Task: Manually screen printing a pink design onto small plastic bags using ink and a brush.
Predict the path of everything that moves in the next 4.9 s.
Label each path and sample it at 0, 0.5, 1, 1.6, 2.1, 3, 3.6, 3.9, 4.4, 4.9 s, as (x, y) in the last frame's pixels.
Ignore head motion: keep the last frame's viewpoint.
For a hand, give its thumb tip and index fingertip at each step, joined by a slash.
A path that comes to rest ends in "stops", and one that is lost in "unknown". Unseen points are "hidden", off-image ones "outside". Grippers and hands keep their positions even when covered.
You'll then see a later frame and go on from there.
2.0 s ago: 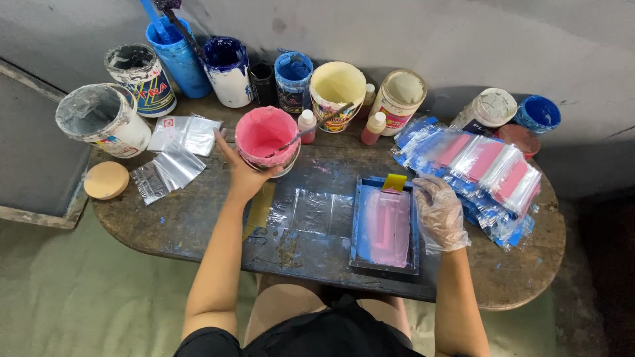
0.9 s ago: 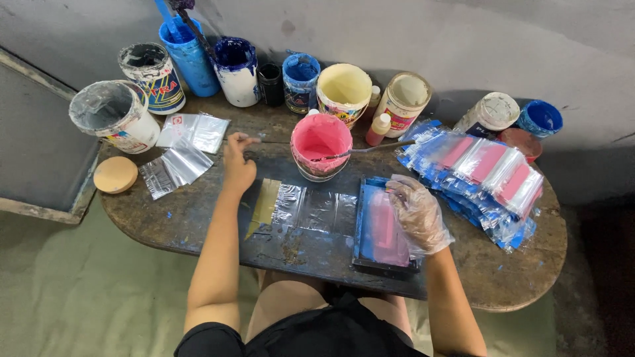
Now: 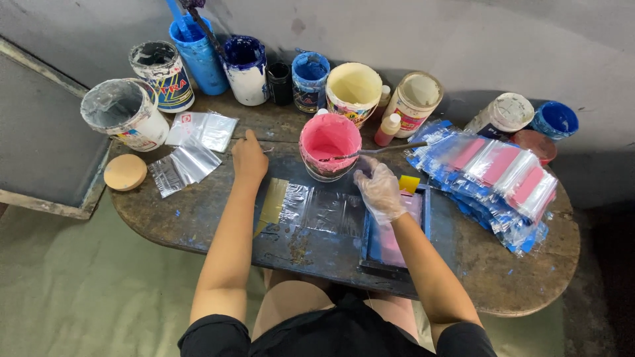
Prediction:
pink ink bucket: (330, 146) (332, 146) (357, 150) (354, 145) (358, 166) (364, 165) (368, 167) (370, 167) stops
long thin ink brush: (375, 151) (376, 151) (406, 186) (404, 177) (425, 174) (462, 169) (485, 164) (486, 164) (486, 167) (488, 170)
left hand: (255, 152)/(251, 136) (313, 187)/(313, 143) (357, 195)/(333, 133) (365, 170)/(335, 121) (353, 180)/(341, 140) (355, 174)/(345, 142) (359, 177)/(349, 144) (362, 179)/(350, 143) (365, 188)/(354, 147) (367, 189)/(353, 147)
right hand: (357, 173)/(355, 160) (349, 169)/(347, 152) (372, 176)/(378, 155) (393, 194)/(386, 187) (417, 182)/(408, 181) (475, 173)/(455, 173) (524, 160)/(499, 164) (527, 159)/(499, 167) (533, 163)/(509, 165) (533, 166)/(511, 167)

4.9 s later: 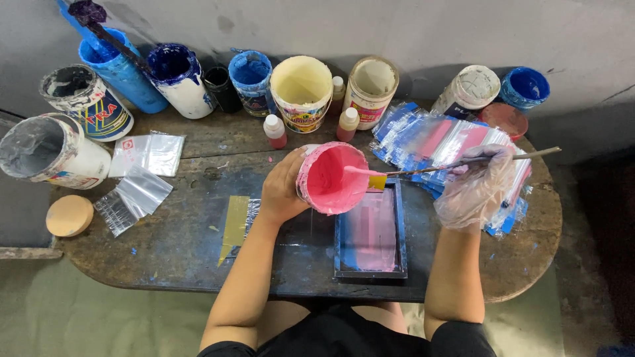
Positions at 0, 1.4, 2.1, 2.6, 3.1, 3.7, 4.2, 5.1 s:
pink ink bucket: (331, 178) (324, 170) (324, 171) (325, 170) (325, 172) (331, 177) (312, 164) (222, 137)
long thin ink brush: (452, 165) (444, 167) (441, 166) (440, 166) (464, 172) (457, 169) (376, 155) (262, 92)
left hand: (331, 197)/(307, 155) (324, 189)/(298, 151) (324, 189)/(299, 151) (325, 190)/(299, 150) (323, 188)/(299, 151) (326, 194)/(305, 156) (325, 188)/(290, 142) (259, 159)/(192, 145)
right hand: (501, 151)/(479, 154) (468, 144)/(454, 151) (462, 145)/(450, 154) (461, 142)/(449, 153) (503, 148)/(486, 154) (504, 151)/(483, 150) (381, 164)/(378, 155) (383, 158)/(381, 157)

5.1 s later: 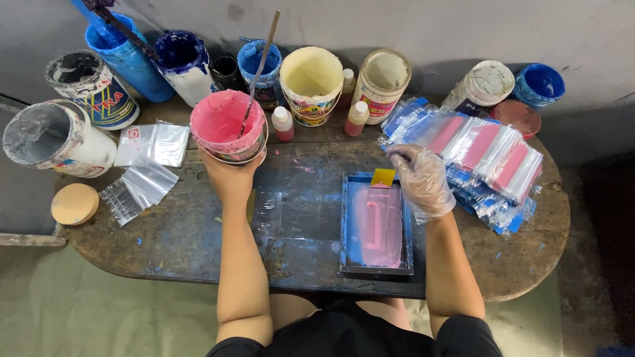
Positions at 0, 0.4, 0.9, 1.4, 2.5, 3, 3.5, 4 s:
small yellow squeegee: (383, 178) (383, 178) (383, 178) (382, 178) (371, 213) (372, 239) (386, 210) (391, 174)
left hand: (266, 151)/(199, 135) (271, 155)/(211, 137) (236, 177)/(184, 152) (349, 240)/(351, 179) (352, 250)/(350, 188) (349, 247)/(349, 187) (351, 247)/(350, 186) (338, 204)/(336, 179)
right hand: (392, 154)/(390, 152) (392, 154)/(388, 152) (391, 164)/(385, 160) (389, 178)/(385, 169) (378, 226)/(380, 218) (375, 241)/(372, 234) (382, 216)/(382, 206) (400, 173)/(395, 163)

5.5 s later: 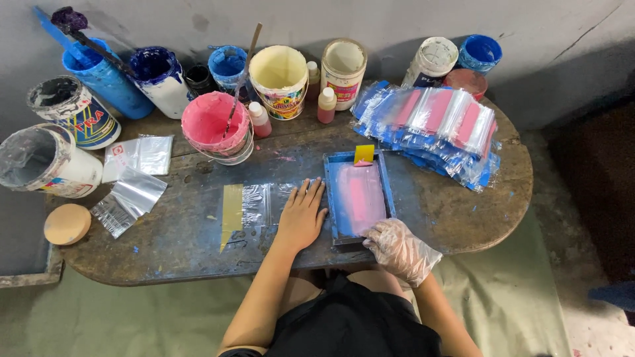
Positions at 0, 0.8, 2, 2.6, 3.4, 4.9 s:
blue screen printing frame: (360, 196) (361, 196) (313, 200) (318, 200) (328, 196) (331, 196)
left hand: (326, 209)/(324, 184) (326, 210)/(325, 184) (265, 210)/(265, 193) (267, 211)/(269, 193) (258, 209)/(264, 190) (265, 209)/(265, 191)
right hand: (365, 242)/(366, 233) (368, 242)/(369, 237) (324, 244)/(333, 245) (324, 246)/(332, 249) (330, 242)/(332, 239) (335, 242)/(337, 236)

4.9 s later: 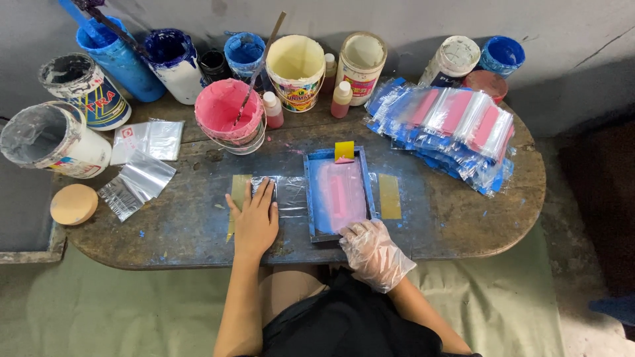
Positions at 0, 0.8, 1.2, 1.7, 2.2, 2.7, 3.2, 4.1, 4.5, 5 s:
small yellow squeegee: (344, 152) (344, 152) (340, 153) (330, 196) (337, 161) (333, 189) (338, 227) (336, 163) (329, 205) (331, 231)
left hand: (273, 202)/(274, 184) (321, 222)/(312, 176) (324, 222)/(315, 173) (324, 227)/(314, 172) (324, 233)/(314, 172) stops
right hand: (342, 240)/(344, 234) (363, 154)/(355, 142) (347, 159)/(347, 155) (355, 203)/(352, 203) (355, 169)/(356, 175) (350, 198)/(357, 206) (362, 234)/(364, 236) (358, 169)/(354, 169) (362, 212)/(357, 210) (359, 224)/(352, 219)

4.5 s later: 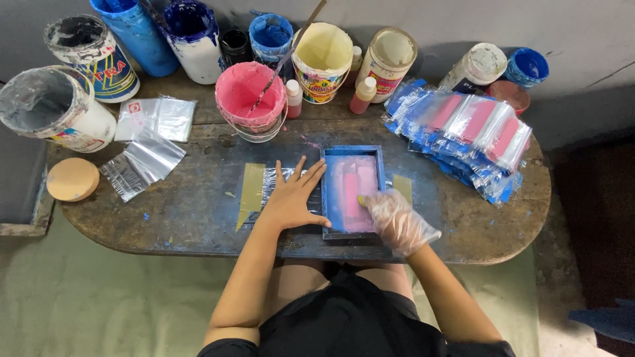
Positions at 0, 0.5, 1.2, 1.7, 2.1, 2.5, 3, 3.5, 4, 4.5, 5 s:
blue screen printing frame: (354, 191) (354, 191) (354, 191) (354, 191) (353, 191) (352, 190) (354, 186) (361, 169) (409, 148) (413, 159) (404, 161)
small yellow squeegee: (362, 200) (368, 226) (361, 149) (375, 146) stops
clear plastic bag with pink stripe: hidden hidden hidden (321, 190) (321, 190) (321, 190) (321, 190) (321, 190) (321, 190) (338, 192) (341, 195)
left hand: (335, 226)/(326, 167) (334, 226)/(327, 167) (328, 196)/(323, 164) (309, 188)/(311, 170) (315, 203)/(319, 184) (316, 203)/(318, 182) (315, 203)/(317, 184) (316, 203)/(320, 185) (322, 205)/(325, 187) (377, 225)/(369, 200) (367, 222)/(363, 203)
right hand: (372, 208)/(367, 206) (369, 221)/(363, 215) (365, 144)/(359, 138) (361, 221)/(367, 211) (347, 249)/(348, 230) (347, 237)/(347, 230) (348, 235)/(348, 224) (368, 213)/(368, 203) (409, 199)/(406, 187) (410, 206)/(405, 197) (396, 213)/(393, 203)

